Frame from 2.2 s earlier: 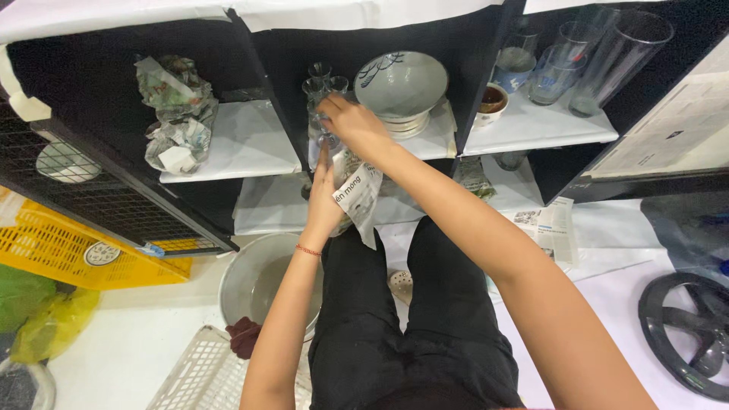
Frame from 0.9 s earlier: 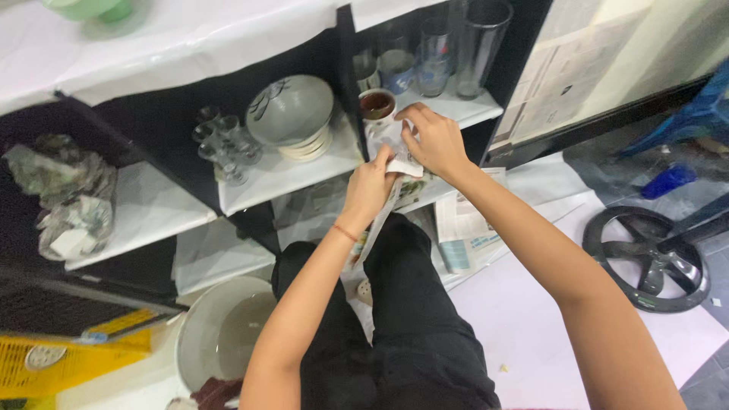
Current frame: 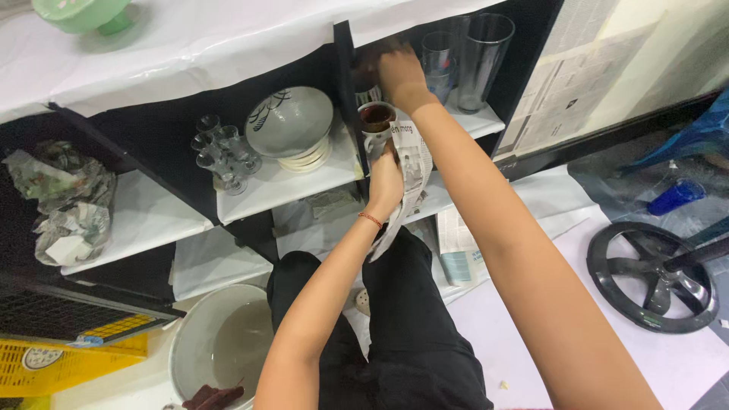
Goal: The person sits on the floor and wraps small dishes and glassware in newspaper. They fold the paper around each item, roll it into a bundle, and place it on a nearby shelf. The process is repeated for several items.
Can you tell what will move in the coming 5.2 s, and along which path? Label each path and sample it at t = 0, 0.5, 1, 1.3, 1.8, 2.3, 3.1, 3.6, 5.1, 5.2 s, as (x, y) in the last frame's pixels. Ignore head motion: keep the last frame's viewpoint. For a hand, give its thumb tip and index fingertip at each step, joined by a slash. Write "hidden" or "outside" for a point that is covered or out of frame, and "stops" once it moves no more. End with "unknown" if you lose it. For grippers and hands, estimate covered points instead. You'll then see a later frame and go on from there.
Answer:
newspaper sheet with colour pictures: (408, 171) (408, 179) (380, 269) (346, 352) (355, 384) (371, 355) (382, 358) (385, 339) (400, 347) (400, 345)
clear drinking glass: (391, 64) (393, 67) (407, 164) (407, 259) (401, 302) (396, 340) (367, 324) (377, 300) hidden hidden
left hand: (397, 159)/(396, 139) (397, 157)/(397, 139) (405, 237)/(408, 218) (386, 299)/(380, 272) (388, 326)/(388, 310) (333, 317)/(350, 313) (347, 339)/(343, 315) (347, 306)/(351, 294) (385, 323)/(388, 302) (387, 330)/(384, 308)
right hand: (372, 71)/(381, 72) (384, 62)/(382, 57) (432, 197)/(432, 193) (421, 286)/(425, 289) (414, 330)/(418, 330) (417, 351)/(423, 359) (405, 353)/(425, 321) (420, 295)/(423, 287) (405, 317)/(394, 302) (406, 317)/(393, 304)

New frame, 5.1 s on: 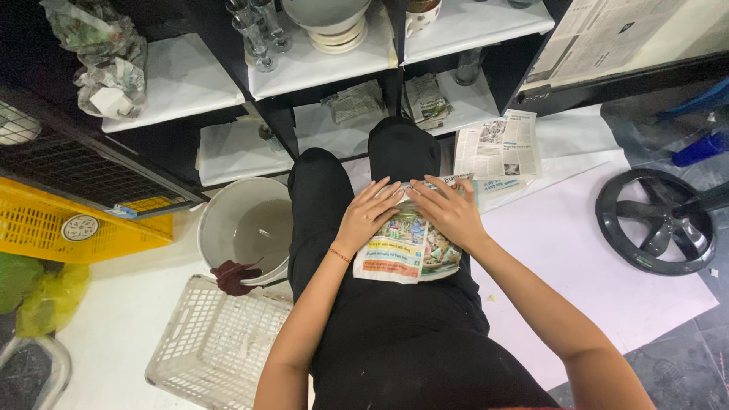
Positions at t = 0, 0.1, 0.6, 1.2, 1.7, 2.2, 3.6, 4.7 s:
newspaper sheet with colour pictures: (410, 233) (411, 232) (402, 232) (406, 233) (410, 229) (430, 208) (432, 203) (439, 203)
left hand: (399, 211)/(405, 191) (400, 219)/(400, 197) (404, 222)/(410, 189) (403, 225)/(408, 193) (406, 232)/(410, 197) (409, 213)/(409, 187) (417, 227)/(421, 207) (406, 225)/(402, 182)
right hand: (418, 209)/(411, 191) (419, 209)/(410, 193) (417, 210)/(417, 194) (421, 226)/(413, 194) (418, 231)/(420, 199) (419, 221)/(430, 190) (415, 217)/(417, 188) (474, 191)/(483, 177)

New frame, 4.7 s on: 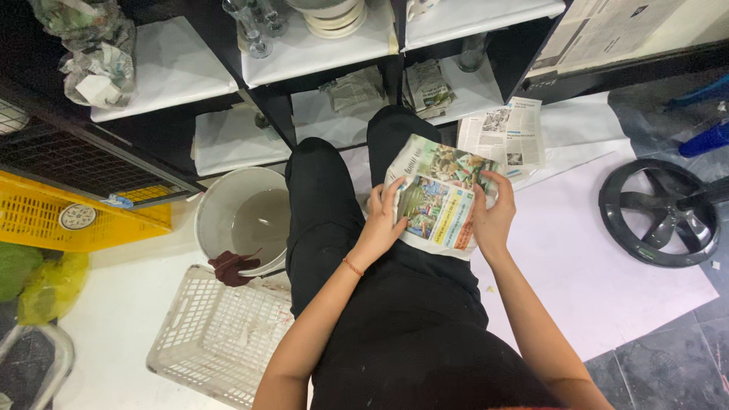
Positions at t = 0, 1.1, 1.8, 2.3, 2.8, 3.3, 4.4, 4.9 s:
newspaper sheet with colour pictures: (440, 198) (429, 194) (433, 211) (430, 211) (426, 212) (422, 208) (426, 208) (427, 192)
left hand: (405, 221)/(402, 177) (415, 213)/(394, 184) (405, 220)/(406, 184) (411, 216)/(413, 181) (404, 214)/(417, 185) (409, 220)/(394, 178) (410, 230)/(408, 200) (428, 221)/(411, 186)
right hand: (476, 186)/(485, 172) (418, 217)/(397, 195) (427, 213)/(417, 188) (435, 211)/(424, 177) (439, 216)/(425, 178) (425, 215)/(413, 187) (437, 224)/(437, 191) (469, 189)/(474, 180)

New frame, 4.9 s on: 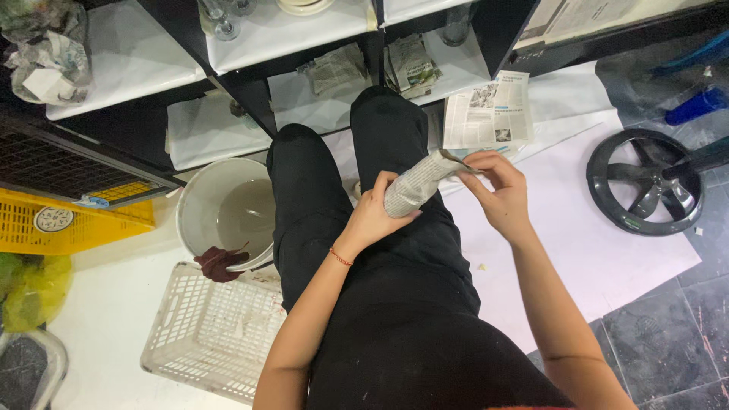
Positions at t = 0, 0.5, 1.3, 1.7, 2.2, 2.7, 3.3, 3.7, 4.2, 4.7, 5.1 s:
newspaper sheet with colour pictures: (418, 184) (407, 196) (406, 208) (408, 218) (401, 211) (407, 212) (403, 213) (399, 215) (382, 192) (333, 174) (184, 127)
left hand: (420, 214)/(401, 178) (414, 210)/(396, 180) (411, 211)/(399, 185) (418, 220)/(406, 196) (415, 218)/(401, 190) (418, 221)/(407, 191) (426, 225)/(408, 192) (423, 222)/(403, 191) (410, 202)/(375, 172) (355, 189)/(327, 163) (201, 118)/(162, 116)
right hand: (461, 180)/(466, 171) (415, 227)/(416, 210) (422, 214)/(429, 211) (412, 223)/(406, 185) (414, 223)/(412, 210) (418, 245)/(413, 218) (419, 230)/(416, 217) (420, 234)/(410, 216) (401, 219)/(404, 188) (348, 187)/(353, 151) (279, 196)/(271, 165)

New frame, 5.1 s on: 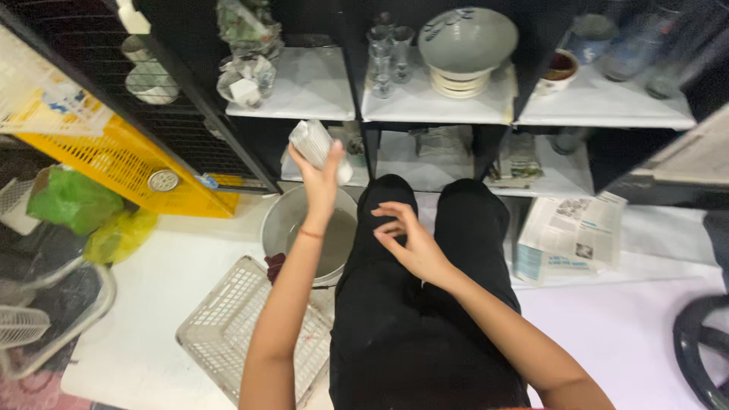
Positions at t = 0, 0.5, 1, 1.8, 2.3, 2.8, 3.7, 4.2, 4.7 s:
newspaper sheet with colour pictures: (318, 149) (313, 157) (316, 136) hidden hidden hidden hidden hidden (354, 134)
folded newspaper sheet: (518, 159) (518, 159) (518, 159) (518, 159) (518, 159) (518, 159) (518, 161) (520, 162) (524, 216)
left hand: (337, 147)/(303, 134) (326, 160)/(307, 151) (331, 141)/(309, 126) (340, 127)/(337, 116) (371, 165)/(374, 155) (479, 197)/(486, 195) (501, 196)/(503, 195) (496, 193)/(500, 194) (493, 218)/(522, 220)
right hand: (380, 236)/(382, 206) (345, 188)/(345, 171) (343, 175)/(345, 158) (347, 175)/(347, 150) (378, 176)/(371, 162) (508, 213)/(505, 203) (527, 167)/(530, 167) (538, 162)/(534, 166) (541, 249)/(550, 235)

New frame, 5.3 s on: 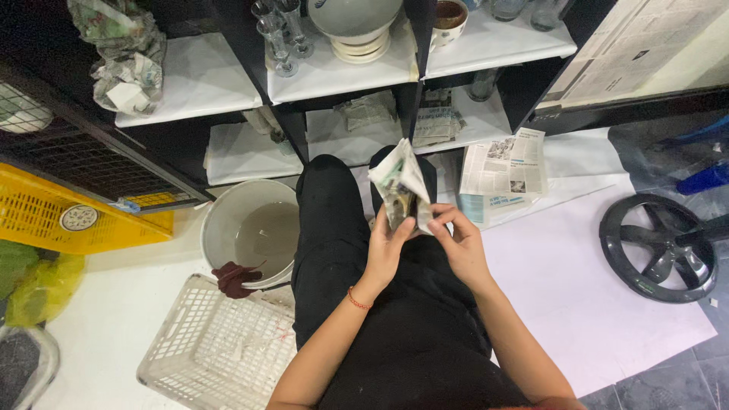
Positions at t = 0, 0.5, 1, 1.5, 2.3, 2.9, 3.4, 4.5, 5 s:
folded newspaper sheet: (401, 188) (405, 209) (402, 204) (412, 208) (410, 221) (413, 206) (413, 209) (406, 213) (400, 224)
small brown ceramic cup: (449, 14) (449, 14) (449, 14) (449, 14) (449, 14) (449, 14) (439, 24) (428, 187) (424, 194)
left hand: (403, 219)/(407, 201) (358, 206)/(350, 190) (369, 203)/(354, 187) (390, 204)/(389, 164) (372, 202)/(378, 202) (434, 229)/(440, 199) (439, 229)/(439, 197) (432, 232)/(435, 219) (409, 185)/(407, 164)
right hand: (432, 225)/(433, 227) (474, 205)/(473, 208) (448, 223)/(446, 197) (437, 242)/(436, 201) (440, 242)/(434, 195) (461, 153)/(449, 136) (437, 35)/(437, 25) (435, 196)/(436, 189) (426, 213)/(425, 207)

